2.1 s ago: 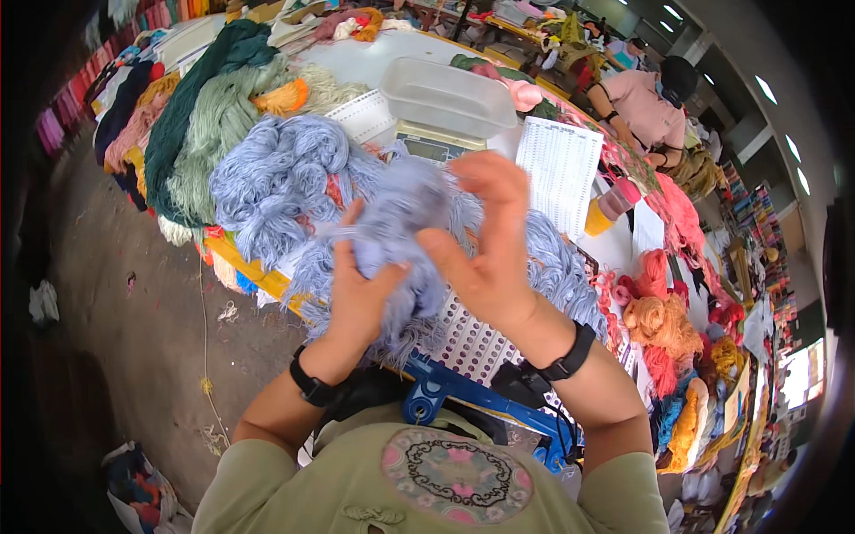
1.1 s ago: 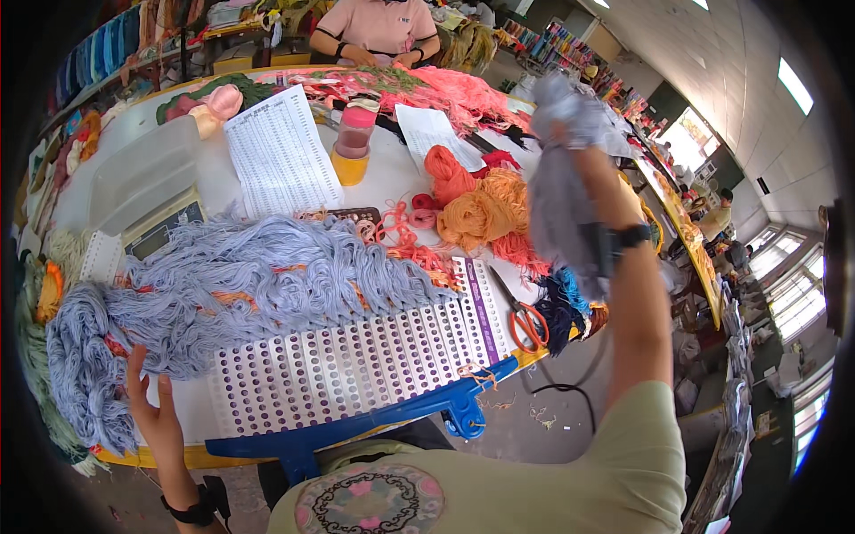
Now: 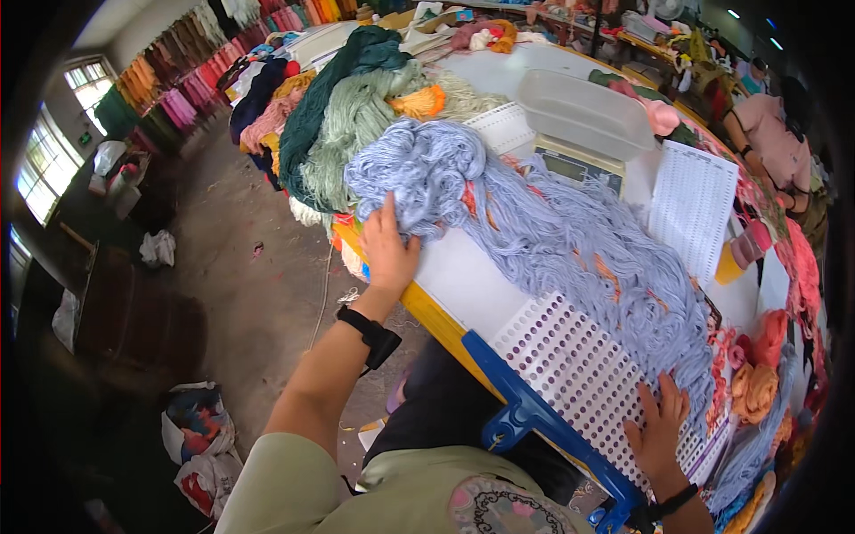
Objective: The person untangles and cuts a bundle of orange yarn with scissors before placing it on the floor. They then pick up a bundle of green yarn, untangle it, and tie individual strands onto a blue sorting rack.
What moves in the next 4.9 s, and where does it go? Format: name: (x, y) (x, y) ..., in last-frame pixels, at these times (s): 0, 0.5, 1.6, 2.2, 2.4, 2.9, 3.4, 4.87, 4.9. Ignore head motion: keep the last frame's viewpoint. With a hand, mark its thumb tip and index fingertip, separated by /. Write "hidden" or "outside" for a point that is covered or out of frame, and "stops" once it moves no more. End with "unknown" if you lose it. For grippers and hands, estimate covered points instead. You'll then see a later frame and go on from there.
light blue yarn skein: (414, 171) (422, 184) (423, 189) (332, 93) (150, 84) (99, 341) (111, 471) (187, 533) (188, 533)
left hand: (412, 238)/(387, 194) (419, 268)/(419, 242) (416, 286)/(422, 253) (238, 117)/(247, 102) (105, 132)/(112, 130) (48, 358)/(46, 338) (99, 464)/(99, 462) outside outside
right hand: (629, 423)/(645, 391) (632, 429)/(647, 394) (624, 435)/(638, 403) (624, 443)/(638, 403) (587, 351)/(596, 295) (150, 359)/(141, 355) (117, 456)/(114, 466) (170, 525)/(174, 527) (172, 526)/(176, 529)

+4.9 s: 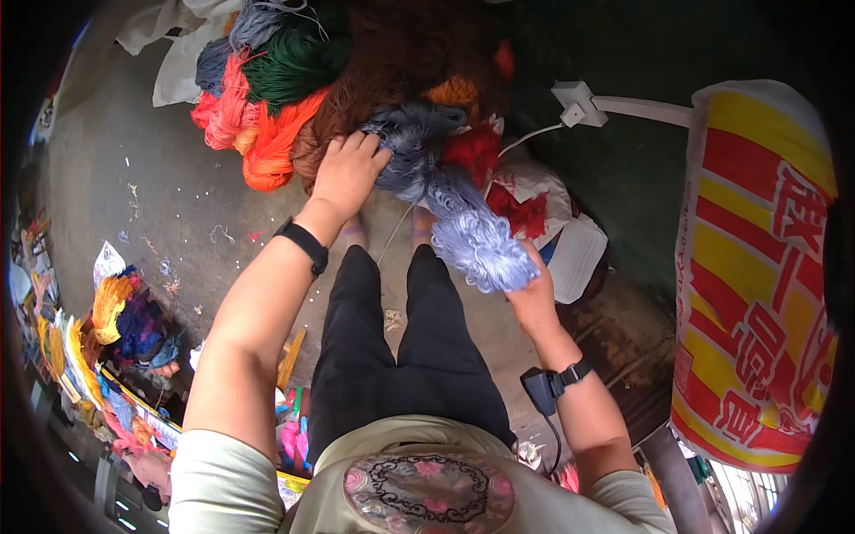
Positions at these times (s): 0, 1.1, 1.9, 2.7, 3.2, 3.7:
light blue yarn skein: (474, 235) (384, 165) (388, 183) (388, 183) (388, 183) hidden
orange yarn skein: (454, 93) hidden (414, 151) (357, 279) (246, 469) outside
left hand: (372, 167)/(382, 155) (376, 272)/(374, 260) (397, 183)/(383, 170) (350, 328)/(347, 307) (282, 474)/(260, 470) outside/(213, 522)
right hand: (495, 275)/(502, 247) (401, 116)/(413, 89) (466, 95)/(467, 92) (431, 93)/(432, 88) (418, 112)/(405, 94) (441, 94)/(439, 87)

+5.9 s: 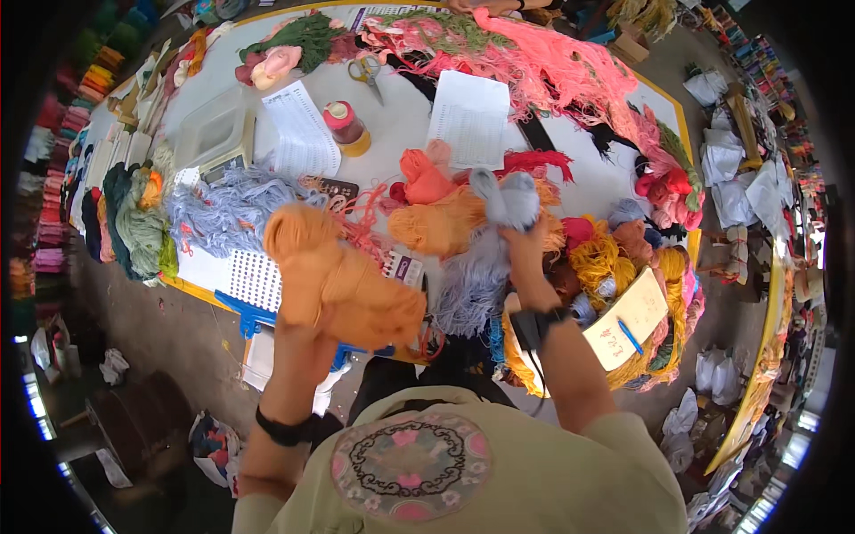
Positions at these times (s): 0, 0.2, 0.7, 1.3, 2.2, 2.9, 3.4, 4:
light blue yarn skein: (486, 247) (533, 293) (531, 318) (511, 263) (540, 295) (547, 291) (507, 242) (421, 292)
orange yarn skein: (341, 280) (447, 191) (473, 219) (451, 229) (464, 227) (473, 249) (271, 423) (316, 410)
left hand: (320, 303)/(315, 259) (415, 185)/(427, 151) (424, 240)/(419, 229) (422, 266)/(418, 260) (394, 255)/(402, 254) (404, 298)/(401, 269) (239, 388)/(253, 342) (262, 441)/(261, 406)
right hand: (496, 233)/(535, 209) (546, 313)/(575, 278) (539, 346)/(569, 304) (537, 255)/(537, 233) (565, 305)/(554, 285) (565, 299)/(555, 278) (517, 241)/(524, 221) (371, 361)/(346, 299)

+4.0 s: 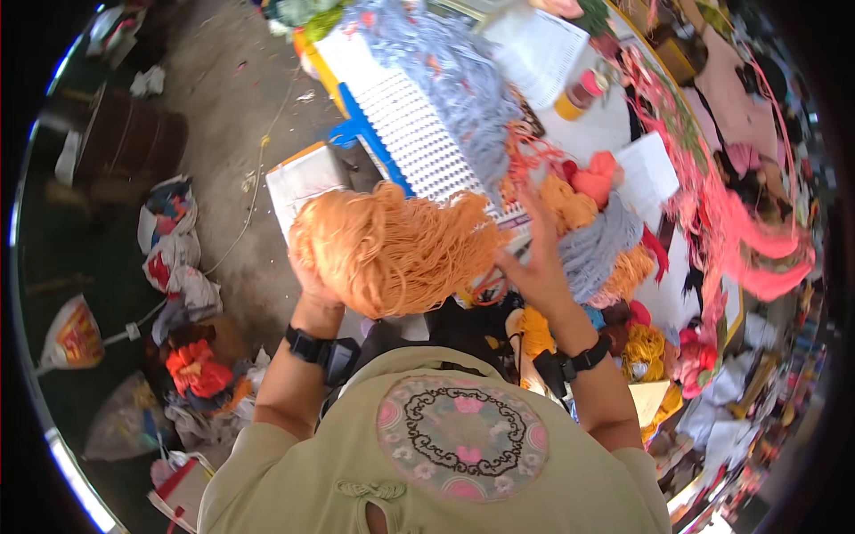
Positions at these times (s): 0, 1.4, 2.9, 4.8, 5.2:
orange yarn skein: (390, 250) (189, 334) (182, 330) hidden hidden
left hand: (295, 226)/(337, 194) (189, 358)/(189, 350) (175, 354)/(173, 347) (202, 97)/(204, 96) (273, 46)/(283, 39)
right hand: (491, 257)/(528, 193) (181, 306)/(189, 305) (201, 292)/(211, 289) unknown

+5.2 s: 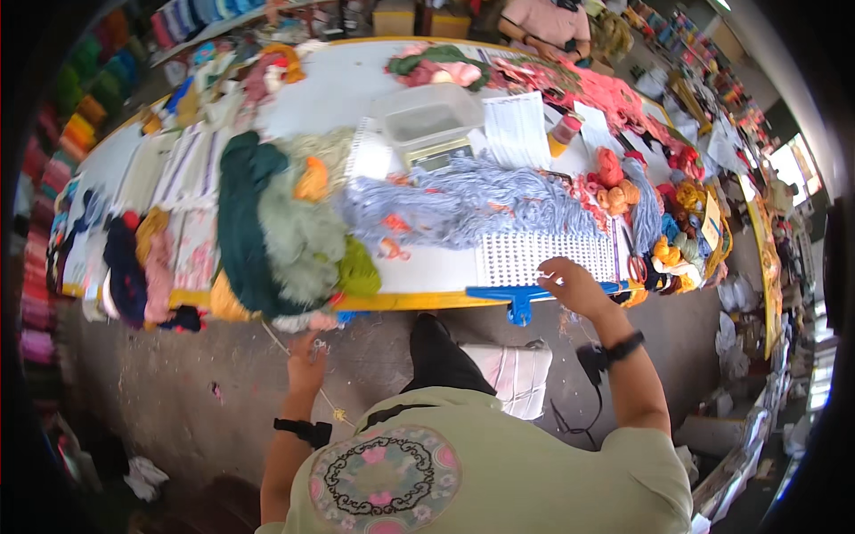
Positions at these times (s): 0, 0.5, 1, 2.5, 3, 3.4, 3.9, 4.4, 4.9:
dark green twisted yarn skein: (243, 220) (243, 220) hidden (229, 177) (219, 179) (233, 273) (356, 256) (422, 228) (431, 228)
loose dark green yarn bundle: (251, 171) (251, 171) hidden (235, 161) (227, 164) (230, 238) (328, 255) (371, 267) (371, 267)
left hand: (320, 345)/(314, 331) (390, 289)/(391, 271) (381, 290)/(378, 276) (228, 195)/(197, 190) (225, 193)/(197, 197) (201, 271)/(208, 260) (377, 259)/(354, 256) (458, 298)/(458, 279) (454, 315)/(456, 305)
right hand: (541, 283)/(543, 271) (557, 256)/(564, 234) (561, 259)/(569, 239) (561, 256)/(563, 237) (565, 255)/(563, 238) (561, 248)/(563, 232) (469, 275)/(461, 241) (444, 239)/(450, 202) (463, 236)/(461, 208)

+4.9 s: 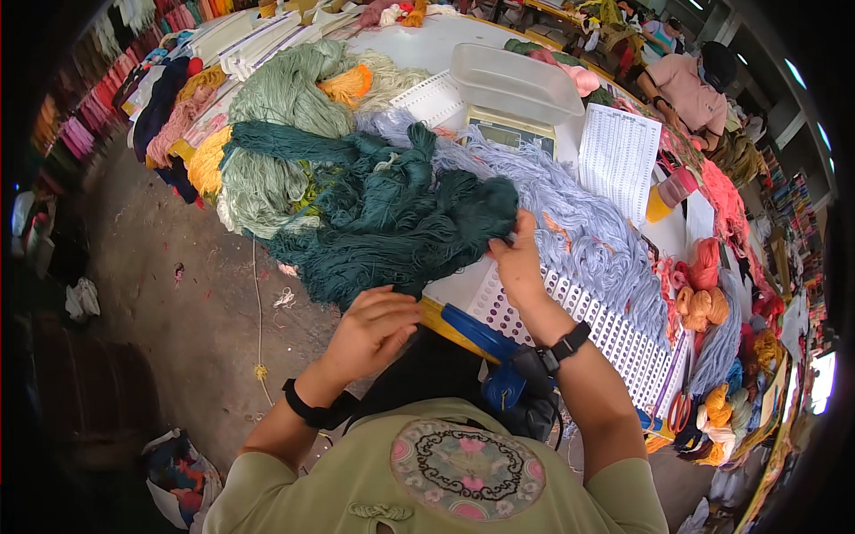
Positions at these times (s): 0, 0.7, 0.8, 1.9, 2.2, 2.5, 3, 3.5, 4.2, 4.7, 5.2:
dark green twisted yarn skein: (461, 220) (479, 253) (481, 252) (711, 498) (778, 382) (767, 411) stops
loose dark green yarn bundle: (358, 211) (358, 211) (358, 211) (358, 211) (358, 211) (358, 211) (358, 211) (358, 211) (376, 196) (385, 194) (385, 194)
small bunch of dark green strands: hidden hidden hidden hidden hidden hidden hidden hidden hidden (472, 285) (454, 272)
left hand: (410, 331)/(419, 318) (409, 333)/(417, 318) (410, 326)/(418, 311) (499, 293)/(499, 290) (496, 308)/(496, 301) (477, 293)/(477, 272) (487, 290)/(491, 271) (440, 249)/(442, 229) (336, 203)/(335, 187) (467, 309)/(473, 313) (458, 255)/(467, 248)
right hand: (492, 242)/(509, 205) (514, 269)/(523, 232) (515, 270)/(525, 229) (745, 498)/(756, 495) (791, 394)/(802, 389) (694, 395)/(715, 385) (664, 391)/(679, 379) (665, 396)/(680, 383) (546, 338)/(555, 300) (472, 295)/(467, 271) (541, 264)/(548, 255)

